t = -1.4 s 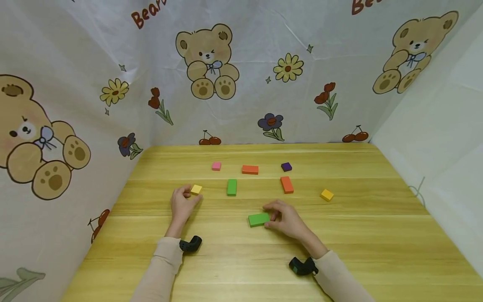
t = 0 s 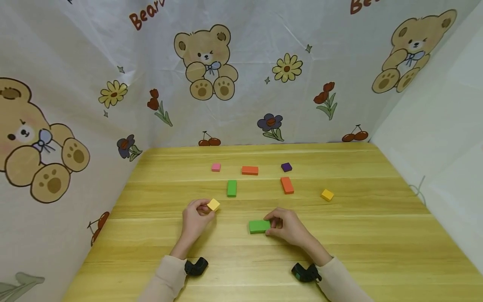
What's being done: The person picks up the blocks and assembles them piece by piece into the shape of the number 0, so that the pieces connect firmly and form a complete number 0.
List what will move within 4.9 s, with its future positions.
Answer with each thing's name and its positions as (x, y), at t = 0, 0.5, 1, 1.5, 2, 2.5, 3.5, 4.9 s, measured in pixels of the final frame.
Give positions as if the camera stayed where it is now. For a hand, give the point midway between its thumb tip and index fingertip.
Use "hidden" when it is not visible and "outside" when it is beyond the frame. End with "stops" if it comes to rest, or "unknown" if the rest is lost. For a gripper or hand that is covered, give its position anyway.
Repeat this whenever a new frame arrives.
green rectangular block: (260, 226) (265, 236) stops
pale yellow square block: (214, 205) (235, 226) (241, 234) (244, 234) stops
left hand: (214, 208) (236, 230) (242, 237) (246, 237) stops
right hand: (268, 228) (273, 239) (274, 241) unknown

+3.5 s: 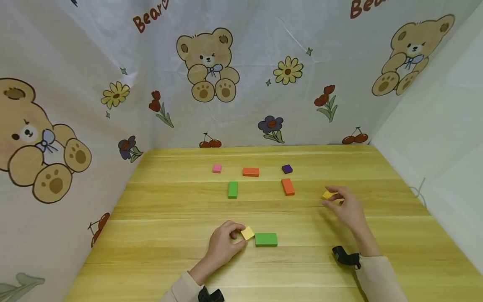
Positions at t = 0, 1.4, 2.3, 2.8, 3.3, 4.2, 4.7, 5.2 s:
golden yellow square block: (328, 196) (328, 196) (313, 202) (298, 213) (288, 222) (282, 231) stops
right hand: (327, 196) (335, 199) (320, 205) (304, 216) (294, 226) (287, 234) stops

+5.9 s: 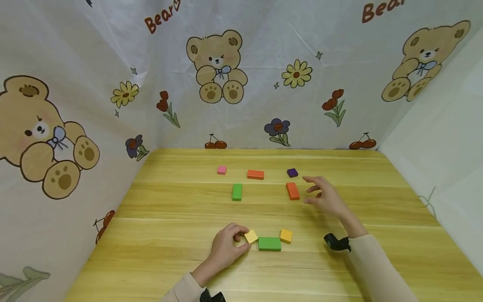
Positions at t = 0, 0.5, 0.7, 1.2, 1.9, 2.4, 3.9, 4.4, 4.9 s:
orange rectangular block: (293, 191) (293, 191) (293, 191) (292, 191) (290, 197) (286, 211) (283, 218) stops
right hand: (307, 190) (301, 187) (299, 189) (298, 191) (297, 198) (292, 211) (290, 219) (294, 213) (294, 220)

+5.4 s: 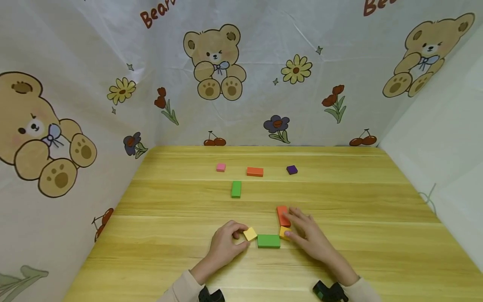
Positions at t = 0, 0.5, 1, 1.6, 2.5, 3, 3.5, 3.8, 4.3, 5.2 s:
green rectangular block: (236, 189) (236, 189) (236, 189) (236, 189) (237, 189) (236, 190) (240, 197) (245, 203) (248, 214) (248, 217)
left hand: (252, 238) (252, 238) (251, 237) (233, 194) (238, 189) (238, 191) (242, 198) (246, 205) (248, 215) (248, 218)

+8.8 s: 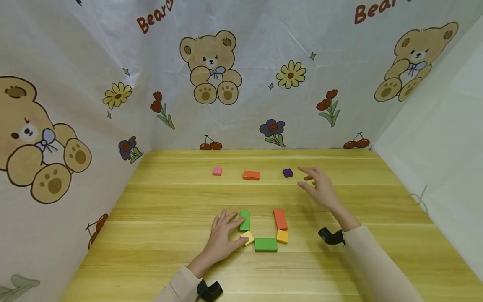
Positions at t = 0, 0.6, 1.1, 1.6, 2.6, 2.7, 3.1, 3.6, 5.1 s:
purple square block: (288, 173) (288, 173) (288, 173) (288, 175) (278, 187) (277, 190) (275, 199) (274, 204) (274, 204)
right hand: (302, 176) (297, 166) (293, 172) (294, 174) (285, 188) (284, 190) (281, 199) (279, 203) (285, 195)

